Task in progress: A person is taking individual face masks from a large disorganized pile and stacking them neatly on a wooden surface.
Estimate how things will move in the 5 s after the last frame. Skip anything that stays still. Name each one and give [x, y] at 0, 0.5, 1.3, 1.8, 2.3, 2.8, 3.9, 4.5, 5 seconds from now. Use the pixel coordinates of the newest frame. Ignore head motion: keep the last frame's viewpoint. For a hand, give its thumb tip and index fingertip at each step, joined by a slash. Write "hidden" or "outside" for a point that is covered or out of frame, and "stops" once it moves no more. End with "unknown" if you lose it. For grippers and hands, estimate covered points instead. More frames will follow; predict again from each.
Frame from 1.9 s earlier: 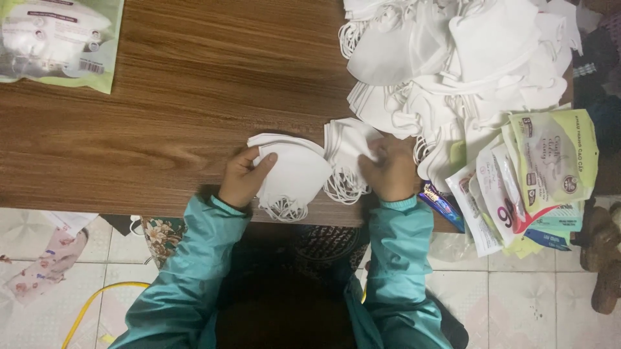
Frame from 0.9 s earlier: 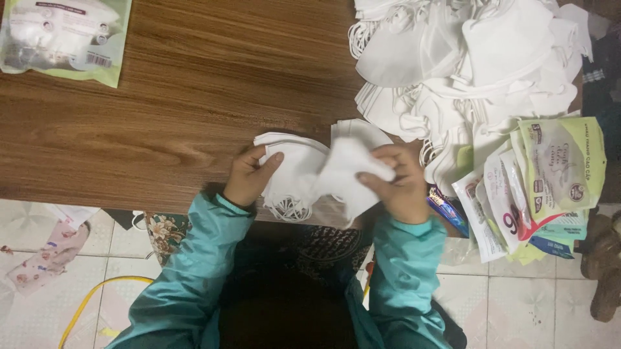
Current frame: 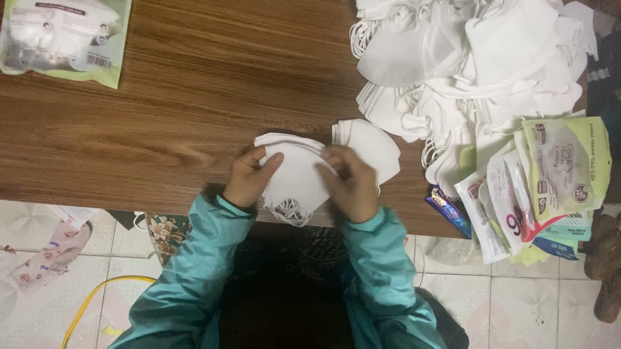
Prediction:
stack of white face masks: [293, 171] [296, 172] [285, 165] [288, 167] [291, 170] [292, 170] [304, 137] [327, 117] [336, 115]
white face mask: [371, 148] [361, 149] [314, 180] [290, 175] [293, 175] [295, 175] [314, 141] [335, 119] [350, 119]
thin bunch of white face masks: hidden hidden [367, 144] [367, 144] [367, 144] [357, 149] [360, 142] [363, 140] [396, 143]
left hand: [278, 156]/[283, 152] [278, 156]/[282, 150] [277, 155]/[282, 148] [267, 149]/[280, 154] [278, 156]/[281, 148] [279, 157]/[282, 149] [275, 118]/[274, 111] [300, 95]/[298, 91] [302, 107]/[302, 110]
right hand: [318, 164]/[324, 151] [362, 158]/[385, 137] [318, 179]/[329, 152] [303, 178]/[313, 154] [323, 160]/[334, 140] [361, 157]/[389, 132] [364, 153]/[381, 138] [360, 151]/[377, 137] [402, 150]/[414, 146]

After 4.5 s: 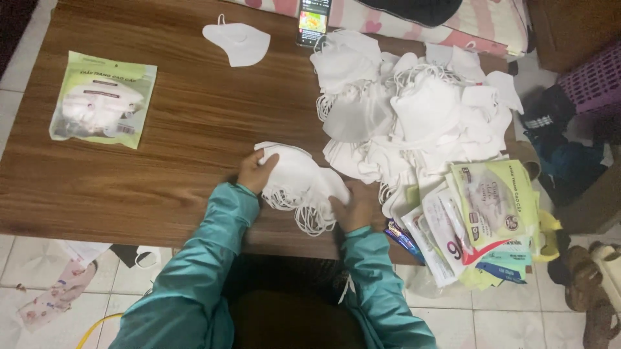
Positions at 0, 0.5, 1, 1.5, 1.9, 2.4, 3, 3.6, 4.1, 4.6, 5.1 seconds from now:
stack of white face masks: [290, 173] [284, 170] [261, 130] stops
thin bunch of white face masks: [329, 189] [348, 191] [286, 187] [275, 184] [272, 186] [268, 177] [268, 168] hidden hidden hidden hidden
stack of white face masks: hidden hidden hidden hidden [317, 202] [313, 194] [300, 202] [283, 184] [279, 181] [270, 187] [281, 200]
white face mask: hidden hidden hidden hidden hidden hidden hidden [320, 199] [319, 203] [308, 210] [285, 207]
left hand: [276, 155]/[275, 152] [271, 166]/[273, 167] [269, 171]/[268, 154] [265, 181]/[254, 152] [260, 183]/[266, 176] [254, 175]/[258, 167] [274, 173]/[274, 168] [263, 168]/[265, 168] [261, 163]/[262, 162] [255, 178]/[262, 175] [259, 186]/[266, 182]
right hand: [330, 198]/[343, 186] [357, 197]/[366, 192] [299, 192]/[305, 187] [312, 190]/[318, 181] [323, 206]/[340, 187] [323, 198]/[333, 186] [319, 195]/[323, 190] [327, 195]/[336, 185] [330, 204]/[337, 191] [322, 203]/[326, 197] [300, 200]/[302, 194]

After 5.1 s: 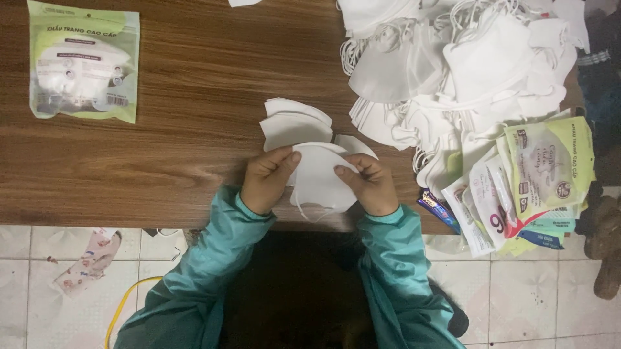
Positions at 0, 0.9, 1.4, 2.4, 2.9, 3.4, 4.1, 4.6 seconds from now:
stack of white face masks: [316, 170] [293, 160] [295, 161] [295, 165] [311, 177] [316, 179] [309, 170] [308, 168]
white face mask: [321, 178] [295, 162] [296, 163] hidden hidden hidden hidden hidden
white face mask: [355, 146] [350, 166] [350, 165] [331, 187] [320, 187] [320, 186] [311, 172] [309, 170]
left hand: [292, 156]/[299, 150] [254, 140]/[261, 134] [259, 143]/[266, 137] [280, 154]/[285, 148] [290, 162]/[297, 155] [293, 164]/[302, 157] [270, 153]/[281, 144] [268, 150]/[283, 144]
right hand: [337, 169]/[339, 162] [351, 172]/[368, 151] [365, 165]/[372, 157] [345, 171]/[347, 164] [335, 168]/[337, 162] [335, 166]/[336, 162] [338, 169]/[350, 159] [344, 166]/[347, 164]

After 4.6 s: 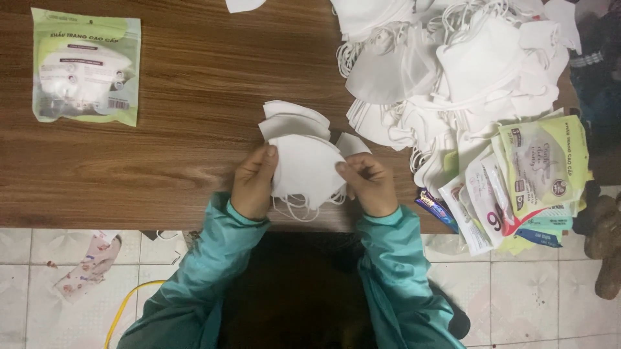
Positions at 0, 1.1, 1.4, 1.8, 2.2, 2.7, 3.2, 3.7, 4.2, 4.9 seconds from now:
stack of white face masks: [306, 169] [293, 163] [285, 156] [284, 157] [284, 158] [300, 176] [292, 171] [291, 171] [290, 173] [297, 176]
white face mask: [307, 171] [294, 165] [288, 159] [287, 159] [286, 160] hidden hidden hidden hidden hidden
white face mask: [353, 144] [349, 159] [348, 162] [345, 162] [354, 162] [308, 186] [295, 174] [293, 173] hidden hidden
white face mask: hidden hidden hidden hidden hidden [347, 143] [345, 158] [350, 157] [330, 179] [302, 180]
left hand: [266, 151]/[281, 145] [269, 156]/[276, 144] [257, 149]/[264, 139] [262, 149]/[266, 140] [268, 153]/[270, 144] [292, 166]/[293, 162] [269, 153]/[272, 153] [266, 153]/[269, 153] [278, 156]/[284, 156] [278, 160]/[285, 160]
right hand: [342, 167]/[344, 165] [366, 155]/[375, 150] [358, 165]/[375, 150] [366, 161]/[372, 157] [376, 157]/[385, 157] [325, 168]/[328, 164] [357, 161]/[371, 144] [365, 159]/[369, 153] [346, 171]/[346, 166] [316, 168]/[318, 165]

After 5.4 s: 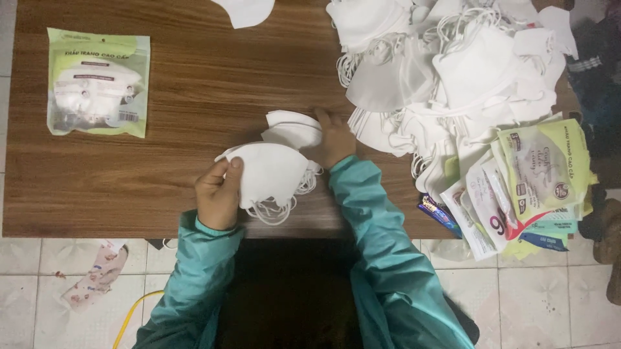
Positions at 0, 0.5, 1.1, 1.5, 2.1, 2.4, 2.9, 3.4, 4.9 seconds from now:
stack of white face masks: [294, 131] [348, 131] [365, 131] stops
stack of white face masks: [269, 172] [279, 172] [290, 177] [290, 177] [283, 176] [300, 177] stops
white face mask: [271, 174] [281, 174] [293, 179] [292, 179] hidden hidden hidden hidden hidden
white face mask: hidden hidden [360, 134] [363, 133] [329, 168] [306, 177] [301, 180] [298, 180] hidden
white face mask: hidden hidden hidden hidden hidden [369, 137] [369, 137] [362, 136] [304, 177]
left hand: [232, 162]/[240, 158] [245, 159]/[253, 159] [263, 164]/[271, 163] [264, 164]/[271, 162] [267, 162]/[274, 159] [273, 165]/[280, 162] [281, 169]/[284, 165] [272, 167]/[279, 166] [274, 167]/[279, 166]
right hand: [300, 150]/[316, 109] [352, 145]/[376, 116] [364, 143]/[385, 125] [372, 137]/[378, 131] [348, 167]/[350, 165] [329, 172]/[330, 174] [319, 175]/[321, 175] [369, 148]/[387, 125] [321, 178]/[326, 176]

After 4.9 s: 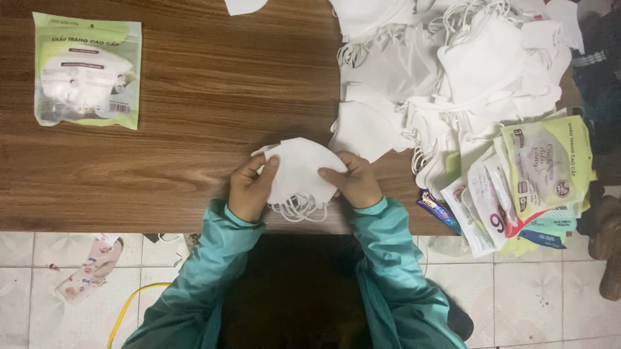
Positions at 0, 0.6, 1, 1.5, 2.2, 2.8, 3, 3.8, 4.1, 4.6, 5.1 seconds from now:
stack of white face masks: [299, 172] [297, 174] [296, 173] [297, 173] [297, 174] [289, 174] [302, 175] [300, 177] [300, 177] [299, 166] [289, 155]
white face mask: [369, 130] [369, 130] [361, 128] [361, 128] [369, 128] [331, 172] [311, 176] [303, 178] [302, 178] [301, 167] hidden
white face mask: hidden hidden hidden hidden hidden [368, 127] [368, 127] [361, 127] [359, 128] [369, 125] [342, 157]
left hand: [273, 160]/[278, 158] [277, 165]/[280, 161] [274, 164]/[278, 159] [275, 164]/[279, 161] [276, 164]/[279, 160] [277, 163]/[281, 160] [279, 162]/[282, 159] [279, 161]/[282, 160] [281, 161]/[283, 161] [282, 152]/[285, 150] [285, 144]/[288, 137]
right hand: [321, 171]/[326, 169] [329, 161]/[335, 154] [368, 141]/[385, 117] [368, 142]/[384, 124] [387, 137]/[392, 133] [353, 160]/[354, 159] [336, 163]/[335, 163] [369, 139]/[391, 112] [370, 137]/[383, 124] [390, 129]/[394, 123] [362, 149]/[366, 142]

